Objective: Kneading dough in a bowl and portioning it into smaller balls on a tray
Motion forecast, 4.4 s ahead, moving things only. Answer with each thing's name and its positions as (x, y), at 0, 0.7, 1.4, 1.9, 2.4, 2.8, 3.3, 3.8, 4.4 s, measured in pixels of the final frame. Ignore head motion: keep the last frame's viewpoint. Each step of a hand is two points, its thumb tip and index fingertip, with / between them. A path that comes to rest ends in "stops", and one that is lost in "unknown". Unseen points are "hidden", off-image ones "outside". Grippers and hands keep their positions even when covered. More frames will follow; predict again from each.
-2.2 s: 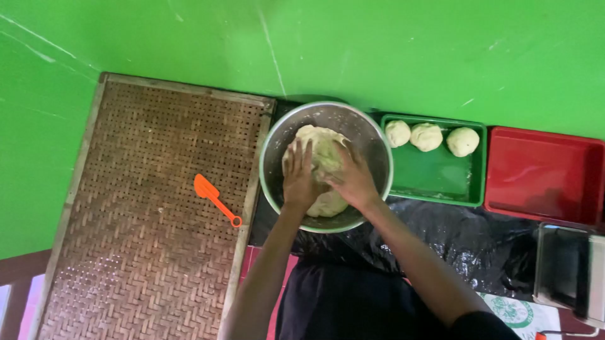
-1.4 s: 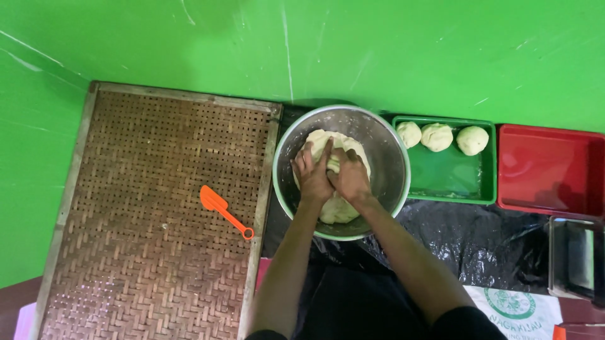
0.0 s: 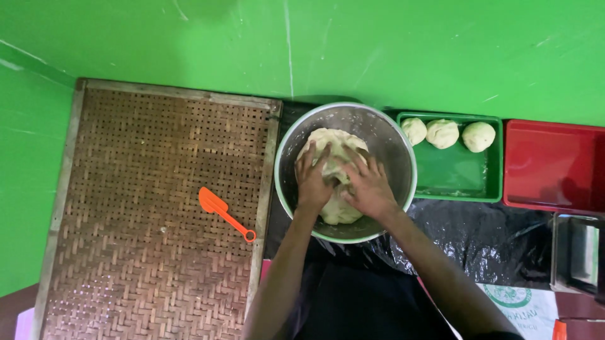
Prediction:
left hand: (338, 179)/(330, 145) (348, 187)/(332, 143) (340, 177)/(330, 140) (340, 182)/(330, 139) (336, 173)/(331, 140) (332, 171)/(333, 140) (339, 179)/(334, 140) (346, 177)/(333, 135) (342, 170)/(335, 143)
right hand: (342, 192)/(339, 164) (341, 178)/(337, 170) (340, 182)/(339, 174) (348, 179)/(344, 174) (333, 173)/(344, 159) (331, 173)/(347, 153) (340, 168)/(344, 163) (372, 178)/(374, 168) (352, 191)/(361, 156)

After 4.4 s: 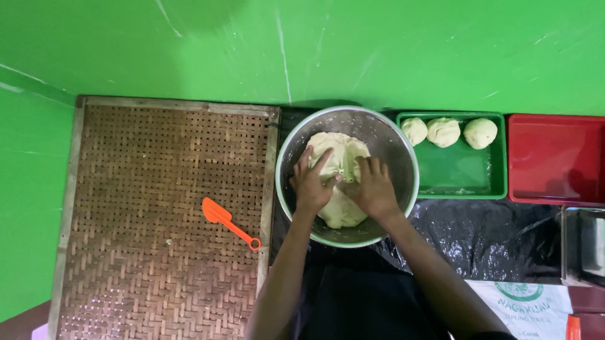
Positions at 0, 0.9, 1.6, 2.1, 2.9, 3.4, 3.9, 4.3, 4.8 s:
large dough mass: (337, 178) (335, 174) (337, 177) (350, 173) stops
rounded dough portion: hidden (355, 175) (385, 166) (365, 171) (352, 179) (362, 175) (378, 173) (388, 190) (382, 182)
left hand: (341, 176)/(332, 149) (337, 168)/(337, 149) (340, 170)/(339, 155) (369, 162)/(372, 139) (323, 147)/(331, 162) (354, 167)/(354, 160) (350, 159)/(359, 142) (394, 183)/(392, 150) (378, 182)/(389, 164)
right hand: (351, 196)/(360, 161) (350, 174)/(355, 168) (389, 148)/(385, 139) (367, 174)/(369, 158) (362, 196)/(357, 158) (370, 184)/(363, 150) (391, 149)/(379, 150) (395, 160)/(388, 174) (415, 151)/(395, 126)

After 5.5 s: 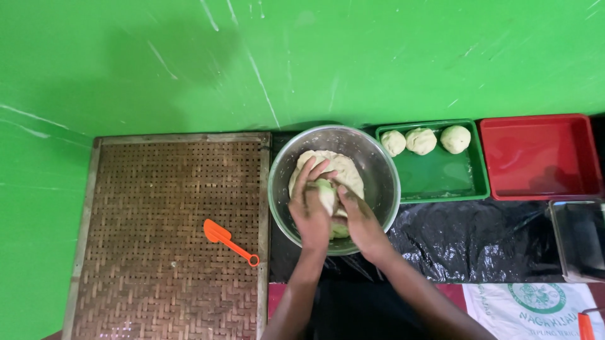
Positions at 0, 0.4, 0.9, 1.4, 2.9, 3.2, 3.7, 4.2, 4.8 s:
rounded dough portion: (327, 196) (352, 207) (346, 208) (332, 216) (328, 204) (347, 200) (354, 209) (341, 207) (334, 207)
left hand: (315, 187)/(315, 158) (356, 209)/(341, 162) (316, 183)/(342, 164) (313, 192)/(326, 160) (319, 195)/(331, 187) (338, 197)/(339, 184) (349, 191)/(349, 190) (340, 186)/(331, 182) (329, 187)/(334, 188)
right hand: (344, 185)/(330, 179) (350, 179)/(335, 191) (346, 192)/(346, 191) (334, 203)/(342, 169) (333, 216)/(325, 212) (367, 194)/(363, 177) (354, 186)/(359, 186) (347, 191)/(332, 180) (340, 188)/(327, 182)

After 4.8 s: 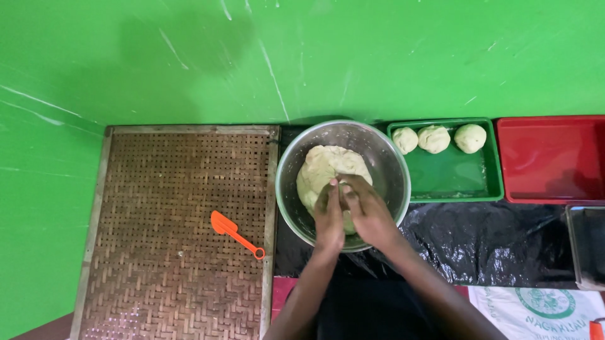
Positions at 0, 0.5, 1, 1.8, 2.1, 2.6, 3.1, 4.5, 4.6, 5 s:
large dough mass: (333, 185) (333, 185) (333, 185) (317, 191) (320, 194) (317, 193) (319, 194) (325, 193) stops
rounded dough portion: (343, 200) (346, 204) (314, 207) (305, 204) (307, 206) (310, 209) (312, 212) hidden hidden hidden
ragged dough piece: hidden hidden hidden hidden hidden hidden hidden (330, 177) (330, 179) (333, 190)
left hand: (338, 180)/(343, 181) (337, 188)/(343, 194) (319, 191)/(316, 195) (325, 194)/(303, 171) (323, 194)/(304, 171) (323, 192)/(305, 172) (321, 197)/(304, 172) (331, 192)/(308, 171) stops
right hand: (351, 182)/(336, 175) (349, 196)/(338, 186) (359, 188)/(358, 170) (312, 186)/(310, 160) (314, 188)/(313, 167) (329, 193)/(325, 185) (330, 184)/(339, 173) (327, 188)/(329, 179) (327, 187)/(328, 176) (331, 200)/(330, 190)

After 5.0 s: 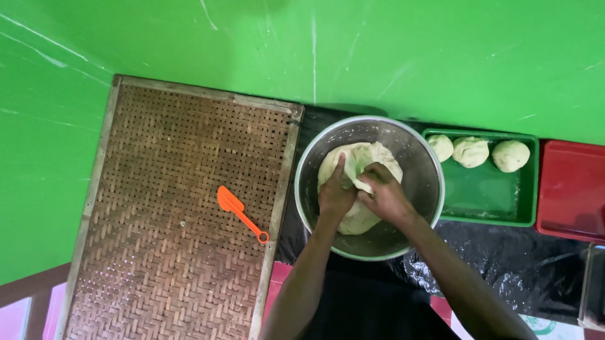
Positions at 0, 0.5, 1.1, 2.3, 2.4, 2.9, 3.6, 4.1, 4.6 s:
large dough mass: (359, 186) (363, 186) (372, 184) stops
rounded dough portion: hidden (346, 185) (337, 188) (380, 233) (387, 240) (405, 254) (379, 238) (384, 233) (357, 211)
ragged dough piece: (365, 182) (445, 157) (421, 190) (415, 217) (419, 218) (418, 209) (414, 215) (402, 192) (454, 168)
left hand: (358, 182)/(343, 155) (368, 179)/(345, 154) (352, 176)/(338, 160) (395, 209)/(396, 205) (404, 213)/(402, 209) (409, 225)/(408, 223) (404, 196)/(382, 195) (398, 212)/(387, 220) (375, 199)/(362, 189)
right hand: (361, 192)/(361, 182) (440, 163)/(454, 148) (412, 197)/(428, 179) (403, 207)/(406, 206) (408, 202)/(408, 207) (435, 188)/(425, 195) (405, 232)/(403, 208) (395, 199)/(398, 189) (450, 175)/(452, 161)

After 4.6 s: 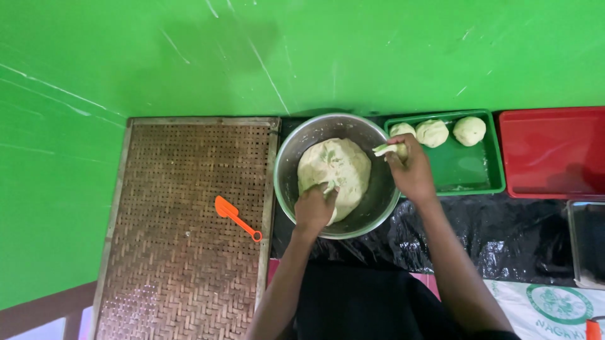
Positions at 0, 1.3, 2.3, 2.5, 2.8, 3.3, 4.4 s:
rounded dough portion: (324, 205) (346, 199) (362, 194) (364, 196) (361, 200) (369, 200) (375, 206)
ragged dough piece: (393, 150) (365, 183) hidden hidden hidden hidden hidden
left hand: (335, 191)/(327, 186) (336, 183)/(335, 180) (375, 189)/(353, 173) (371, 190)/(359, 177) (353, 189)/(352, 179) (362, 189)/(361, 181) (362, 198)/(364, 184)
right hand: (391, 157)/(390, 144) (363, 194)/(373, 172) (371, 205)/(381, 187) (372, 205)/(366, 183) (364, 201)/(367, 195) (375, 191)/(363, 192) (372, 192)/(378, 213)

